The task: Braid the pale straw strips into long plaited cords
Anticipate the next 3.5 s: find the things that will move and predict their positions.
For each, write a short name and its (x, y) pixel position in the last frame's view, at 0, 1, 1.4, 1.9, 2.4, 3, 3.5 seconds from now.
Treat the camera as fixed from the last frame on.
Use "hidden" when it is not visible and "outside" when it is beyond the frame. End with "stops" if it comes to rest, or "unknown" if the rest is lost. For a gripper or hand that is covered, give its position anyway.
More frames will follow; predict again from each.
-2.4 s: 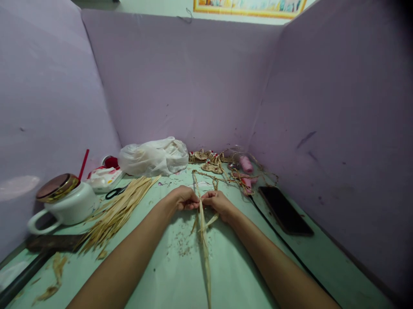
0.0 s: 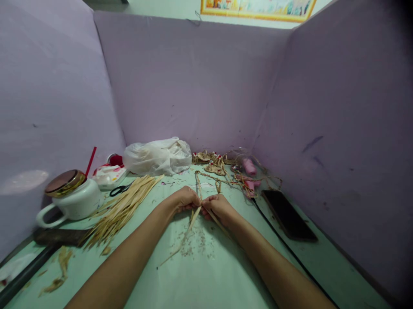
single pale straw strip: hidden hidden (122, 207) (146, 203) (142, 206) (169, 232) (172, 233)

